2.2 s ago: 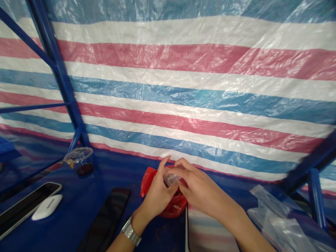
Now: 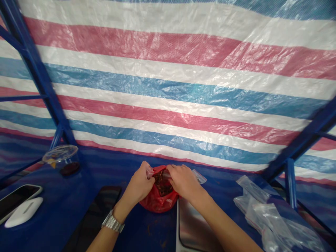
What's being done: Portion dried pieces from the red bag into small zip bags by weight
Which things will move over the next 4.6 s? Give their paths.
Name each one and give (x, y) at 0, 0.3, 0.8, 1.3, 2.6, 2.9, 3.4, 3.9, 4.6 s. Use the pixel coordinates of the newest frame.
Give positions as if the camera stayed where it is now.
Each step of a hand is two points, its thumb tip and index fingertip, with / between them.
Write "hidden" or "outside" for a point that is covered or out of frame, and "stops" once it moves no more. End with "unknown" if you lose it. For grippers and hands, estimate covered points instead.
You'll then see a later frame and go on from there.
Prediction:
small clear zip bag: (150, 172) (150, 171) (149, 169) (147, 165) (154, 170) (150, 167) (152, 173) (150, 168) (157, 174)
tiny clear scoop cup: (166, 174) (166, 177) (167, 179) (165, 173) (166, 164) (170, 172) (164, 179) (167, 172) (166, 169)
left hand: (149, 178)/(151, 172) (151, 177)/(152, 171) (153, 176)/(153, 170) (153, 165)/(153, 161) (162, 169)/(161, 166) (155, 167)/(154, 164) (154, 178)/(155, 174) (157, 168)/(155, 164) (166, 173)/(164, 168)
right hand: (172, 176)/(168, 171) (170, 182)/(166, 175) (170, 183)/(164, 177) (168, 177)/(164, 173) (170, 169)/(164, 160) (173, 175)/(167, 172) (168, 181)/(163, 178) (171, 176)/(166, 171) (172, 171)/(161, 167)

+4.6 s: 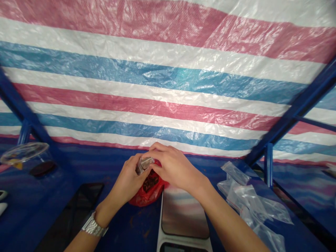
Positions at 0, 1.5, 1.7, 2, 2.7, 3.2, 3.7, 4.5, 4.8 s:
small clear zip bag: (140, 168) (135, 162) (142, 157) (146, 158) (156, 175) (155, 177) (155, 173) (181, 201) (184, 210)
left hand: (150, 165)/(149, 161) (144, 165)/(136, 149) (149, 164)/(140, 146) (150, 166)/(144, 148) (156, 171)/(160, 169) (149, 169)/(160, 173) (143, 166)/(158, 170) (146, 169)/(157, 168) (155, 174)/(164, 179)
right hand: (153, 163)/(141, 161) (141, 170)/(137, 171) (151, 157)/(145, 158) (157, 150)/(152, 152) (151, 163)/(147, 169) (148, 163)/(143, 171) (148, 162)/(146, 164) (177, 185)/(178, 189) (200, 164)/(195, 165)

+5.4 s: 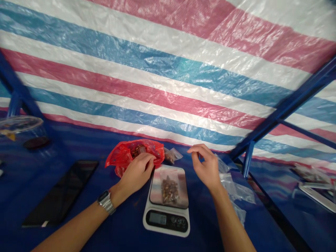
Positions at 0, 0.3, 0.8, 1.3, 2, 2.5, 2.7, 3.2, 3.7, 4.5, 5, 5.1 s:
small clear zip bag: (170, 188) (170, 188) (170, 186) (157, 169) (157, 183) (152, 173) (150, 165) (152, 165) (147, 166) (156, 179) (165, 169) (165, 169)
tiny clear scoop cup: (142, 150) (142, 150) (142, 150) (142, 150) (144, 151) (147, 145) (158, 144) (157, 159) (155, 139) (140, 149) stops
left hand: (153, 159)/(158, 160) (153, 158)/(158, 159) (160, 169)/(164, 173) (159, 172)/(158, 157) (154, 187)/(157, 174) (149, 177)/(151, 164) (148, 168)/(149, 158) (153, 164)/(154, 155) (150, 163)/(150, 155) (154, 163)/(163, 153) (161, 162)/(164, 164) (161, 162)/(165, 162)
right hand: (194, 151)/(188, 153) (183, 159)/(177, 159) (175, 165)/(173, 170) (164, 164)/(159, 165) (142, 155)/(145, 152) (145, 150)/(142, 144) (155, 149)/(153, 140) (156, 163)/(144, 154) (150, 143)/(145, 132) (157, 163)/(156, 164) (168, 156)/(167, 159) (167, 156)/(167, 159)

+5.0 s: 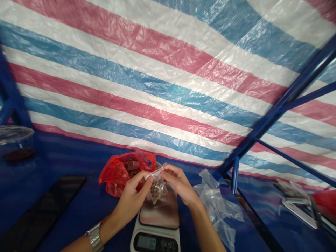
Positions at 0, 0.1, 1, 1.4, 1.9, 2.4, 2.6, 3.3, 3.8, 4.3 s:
small clear zip bag: (158, 185) (157, 185) (161, 193) (162, 195) (162, 195) (162, 195) (162, 195) (162, 195) (162, 194) (158, 176)
left hand: (153, 178)/(156, 179) (153, 178)/(157, 178) (151, 176)/(156, 182) (144, 169)/(148, 174) (141, 168)/(146, 176) (143, 170)/(147, 179) (143, 170)/(147, 179) (142, 170)/(147, 179) (142, 170)/(147, 179) (148, 172)/(154, 168)
right hand: (160, 171)/(160, 175) (160, 171)/(159, 175) (160, 177)/(159, 182) (170, 166)/(167, 164) (178, 161)/(175, 161) (179, 163)/(175, 162) (178, 163)/(174, 163) (163, 174)/(161, 177) (162, 175)/(161, 181) (166, 166)/(164, 171)

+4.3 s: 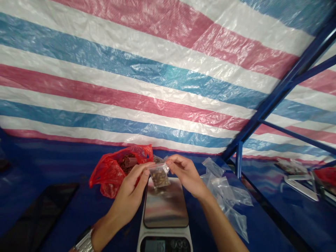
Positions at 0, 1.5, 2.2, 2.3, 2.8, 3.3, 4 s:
small clear zip bag: (160, 176) (137, 168) (137, 170) (133, 170) (130, 170) (136, 172) (143, 173)
left hand: (148, 170)/(154, 165) (139, 171)/(142, 167) (135, 167)/(140, 164) (135, 168)/(140, 166) (135, 168)/(142, 166) (142, 166)/(141, 165) (156, 177)/(154, 165)
right hand: (167, 161)/(166, 166) (172, 156)/(169, 156) (175, 154)/(173, 155) (175, 154)/(174, 155) (177, 153)/(175, 154) (178, 153)/(177, 153) (162, 166)/(158, 166)

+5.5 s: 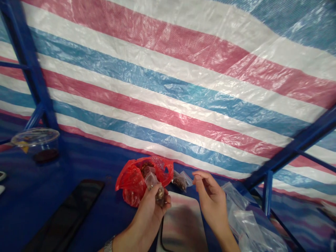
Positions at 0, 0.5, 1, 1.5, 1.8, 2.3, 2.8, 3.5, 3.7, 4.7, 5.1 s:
small clear zip bag: (157, 190) (156, 188) (156, 186) (159, 191) (158, 192) (159, 193) (171, 185) (176, 215) (180, 213) stops
left hand: (161, 185)/(161, 185) (156, 178)/(158, 182) (158, 179)/(158, 183) (159, 180)/(160, 181) (157, 183)/(160, 185) (160, 182)/(161, 186) (174, 191)/(173, 177) (171, 186)/(170, 201) (168, 183)/(169, 195) (166, 180)/(169, 188) (168, 185)/(170, 192)
right hand: (196, 176)/(192, 177) (198, 177)/(196, 175) (197, 176)/(195, 176) (196, 176)/(196, 175) (195, 176)/(195, 175) (195, 176)/(194, 175) (178, 188)/(177, 187) (185, 195)/(184, 199) (188, 189)/(184, 186) (184, 185)/(184, 192) (183, 190)/(181, 194)

